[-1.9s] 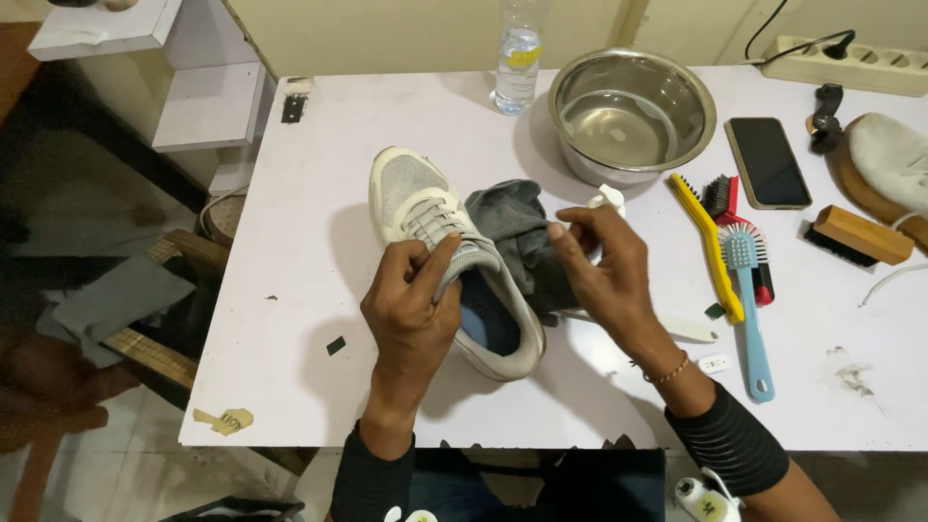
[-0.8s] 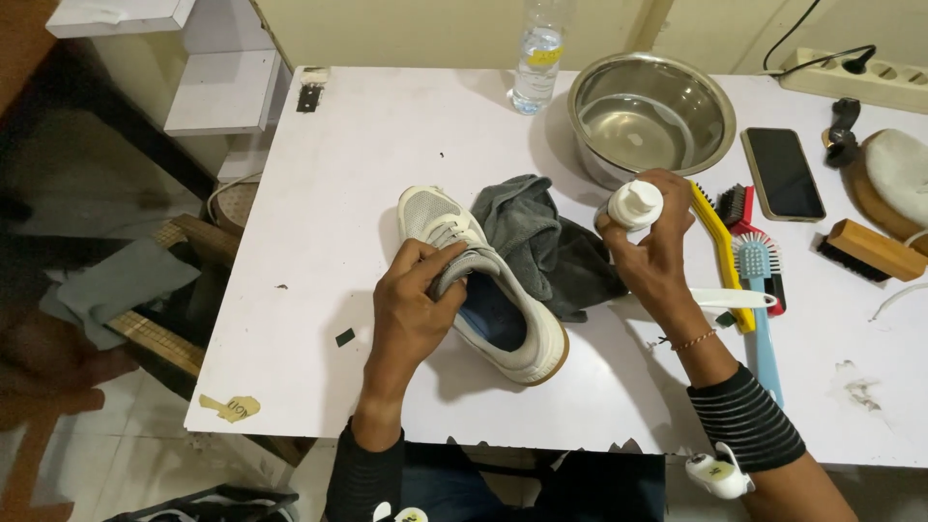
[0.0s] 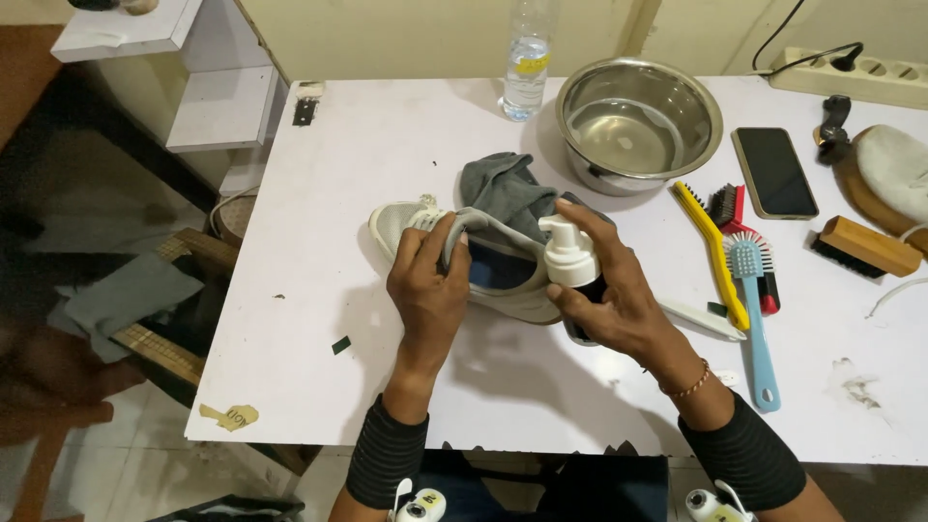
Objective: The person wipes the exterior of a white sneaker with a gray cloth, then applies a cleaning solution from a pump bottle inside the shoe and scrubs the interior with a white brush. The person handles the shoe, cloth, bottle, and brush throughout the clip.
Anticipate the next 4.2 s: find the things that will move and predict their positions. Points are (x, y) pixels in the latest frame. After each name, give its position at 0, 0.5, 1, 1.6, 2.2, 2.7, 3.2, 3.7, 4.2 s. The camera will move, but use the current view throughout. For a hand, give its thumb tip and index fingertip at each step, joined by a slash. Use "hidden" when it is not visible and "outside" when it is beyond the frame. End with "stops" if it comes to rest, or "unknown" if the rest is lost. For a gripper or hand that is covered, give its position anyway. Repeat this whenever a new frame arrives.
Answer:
white and gray mesh sneaker: (467, 261) (469, 263) (474, 264) (465, 229) (474, 244) (464, 243) (464, 230) stops
dark pump bottle with white top: (576, 281) (579, 285) (588, 289) (587, 265) (612, 268) (541, 276) (530, 251) (527, 232) (530, 233)
left hand: (457, 235)/(451, 215) (471, 236)/(457, 213) (457, 238)/(463, 217) (444, 260)/(417, 246) (478, 237)/(456, 218) (512, 278)/(468, 202) (493, 276)/(461, 186) stops
right hand: (557, 288)/(564, 199) (557, 292)/(560, 199) (566, 294)/(574, 201) (583, 242)/(596, 176) (594, 264)/(636, 176) (520, 289)/(524, 211) (511, 262)/(514, 187) (505, 238)/(513, 166) (506, 241)/(514, 167)

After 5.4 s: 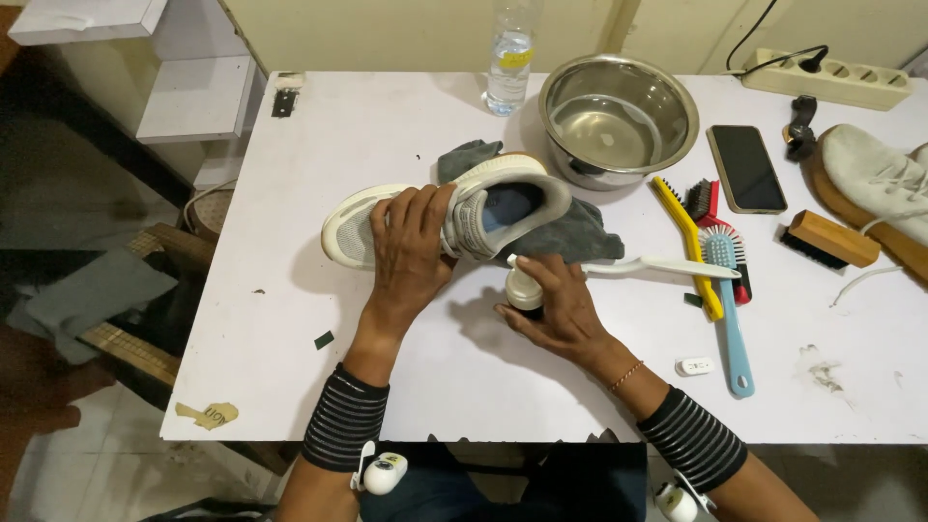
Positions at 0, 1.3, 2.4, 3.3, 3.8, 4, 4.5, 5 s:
white and gray mesh sneaker: (450, 215) (462, 228) (461, 230) (435, 243) (413, 263) (412, 269) (408, 268) (403, 270)
dark pump bottle with white top: (525, 291) (533, 268) (531, 258) (544, 236) (534, 271) (531, 277) (515, 281) (492, 282)
left hand: (446, 241)/(453, 185) (448, 254)/(471, 207) (454, 257)/(468, 205) (444, 277)/(450, 197) (414, 292)/(448, 229) (414, 304)/(455, 236) (406, 308)/(453, 236) (402, 314)/(445, 240)
right hand: (501, 311)/(519, 256) (519, 284)/(525, 218) (517, 269)/(520, 228) (530, 259)/(527, 196) (528, 296)/(501, 229) (525, 304)/(494, 242) (517, 309)/(488, 257) (495, 310)/(470, 263)

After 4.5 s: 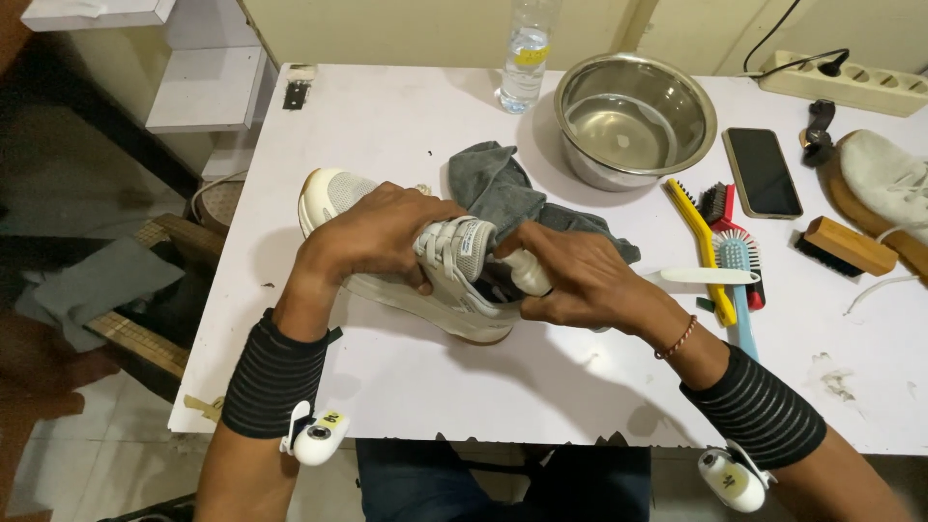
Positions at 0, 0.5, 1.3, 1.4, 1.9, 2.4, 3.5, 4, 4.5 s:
white and gray mesh sneaker: (423, 261) (418, 263) (435, 266) (434, 266) (459, 278) (480, 287) stops
dark pump bottle with white top: (532, 277) (508, 277) (595, 246) (626, 237) (705, 206) (704, 223) stops
long white brush: (674, 276) (674, 276) (674, 276) (674, 276) (674, 276) (674, 276) (688, 281) (729, 310) (684, 282)
gray cloth: (512, 196) (512, 196) (512, 196) (512, 196) (512, 196) (512, 196) (512, 196) (557, 251) (553, 242)
left hand: (421, 302)/(469, 230) (416, 307)/(461, 234) (429, 309)/(465, 231) (428, 312)/(463, 234) (449, 325)/(484, 243) (471, 333)/(505, 254) (466, 321)/(493, 245) (469, 324)/(491, 250) (478, 324)/(501, 251)
right hand: (533, 305)/(505, 252) (511, 306)/(487, 258) (564, 264)/(569, 185) (593, 242)/(614, 174) (675, 199)/(723, 174) (677, 219)/(722, 208) (740, 314)/(732, 271) (802, 315)/(795, 317) (757, 333)/(719, 278)

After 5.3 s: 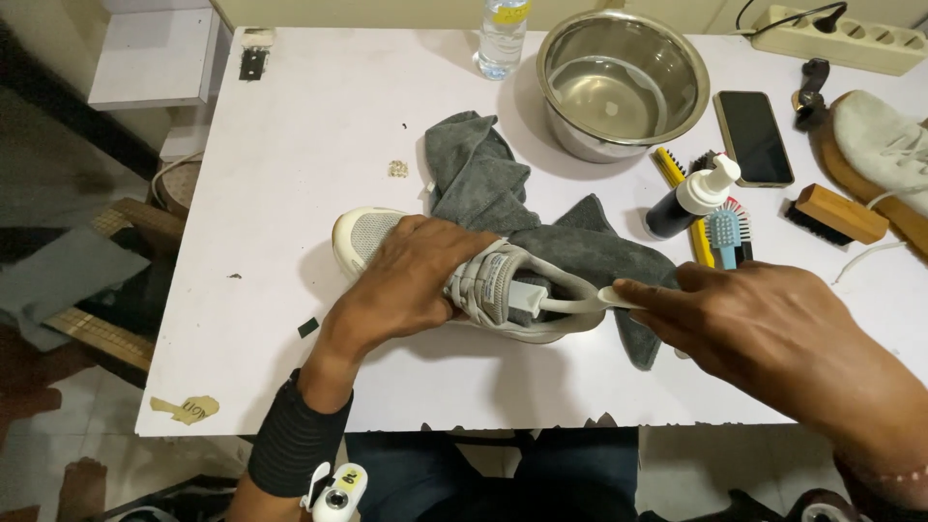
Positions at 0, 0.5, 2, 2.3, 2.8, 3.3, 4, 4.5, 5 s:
long white brush: (602, 300) (606, 300) (534, 272) (501, 262) (503, 256) (483, 256) (529, 270) (493, 262) (513, 273)
left hand: (442, 303)/(492, 240) (450, 304)/(494, 241) (490, 246)/(506, 225) (489, 244)/(507, 226) (477, 232)/(507, 228) (481, 234)/(508, 228) (479, 234)/(507, 232) stops
right hand: (669, 325)/(626, 280) (642, 330)/(600, 286) (584, 309)/(549, 268) (521, 301)/(502, 271) (543, 297)/(517, 269) (515, 297)/(496, 280) (588, 319)/(551, 275) (500, 289)/(496, 264) (570, 327)/(538, 284)

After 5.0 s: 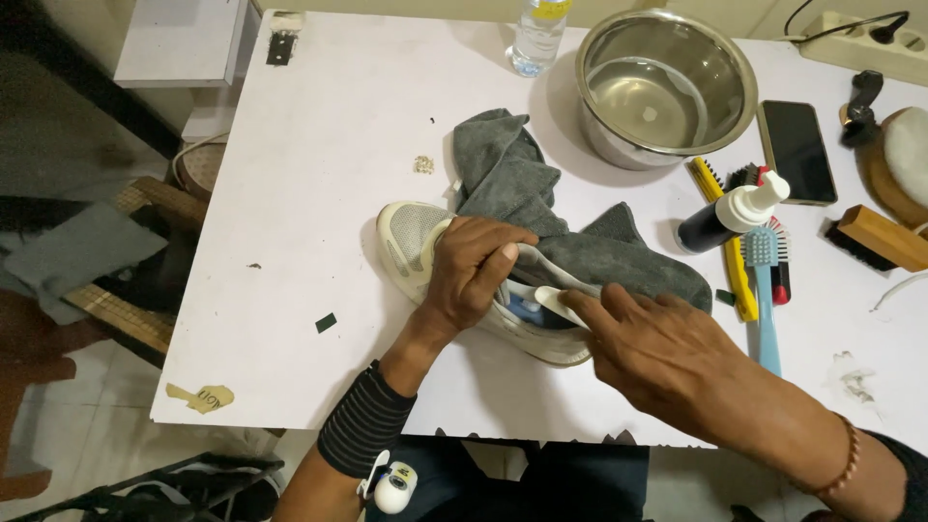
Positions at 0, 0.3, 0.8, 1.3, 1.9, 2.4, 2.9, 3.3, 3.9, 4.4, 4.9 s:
long white brush: (555, 300) (545, 294) (529, 268) (527, 267) (528, 271) (534, 274) (535, 276) (536, 264) (552, 289) (536, 273) (571, 289)
right hand: (594, 345)/(563, 298) (582, 336)/(556, 286) (527, 298)/(515, 272) (536, 288)/(513, 262) (550, 295)/(516, 261) (568, 308)/(535, 270) (554, 301)/(526, 278) (546, 287)/(521, 266) (590, 325)/(558, 280) (551, 293)/(525, 269) (621, 321)/(589, 285)

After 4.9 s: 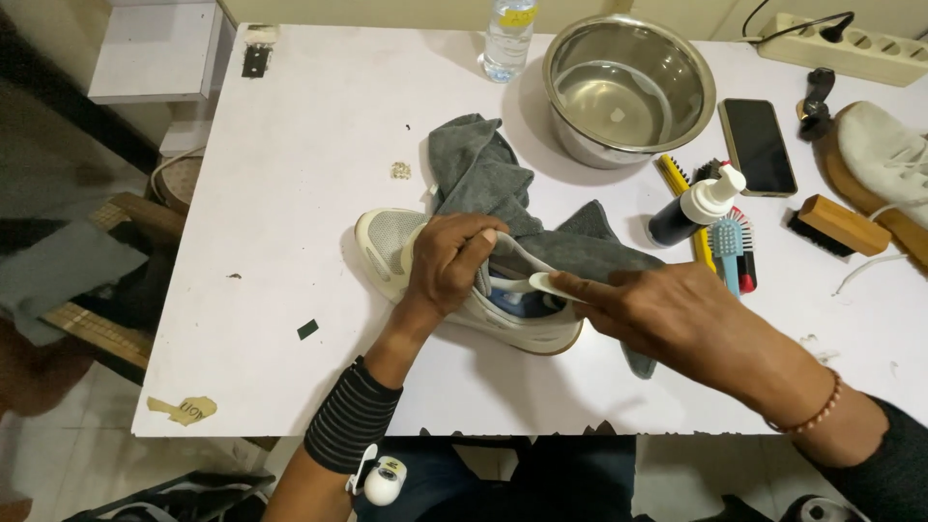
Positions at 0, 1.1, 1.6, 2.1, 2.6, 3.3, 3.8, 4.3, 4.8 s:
long white brush: (545, 283) hidden (516, 276) (518, 277) (526, 279) (507, 277) (525, 289) (513, 288) (527, 287)
right hand: (594, 310)/(563, 279) (511, 282)/(495, 269) (565, 304)/(529, 274) (554, 291)/(505, 260) (574, 310)/(531, 267) (530, 302)/(504, 270) (579, 318)/(541, 289) (557, 316)/(522, 277) (570, 320)/(535, 277)

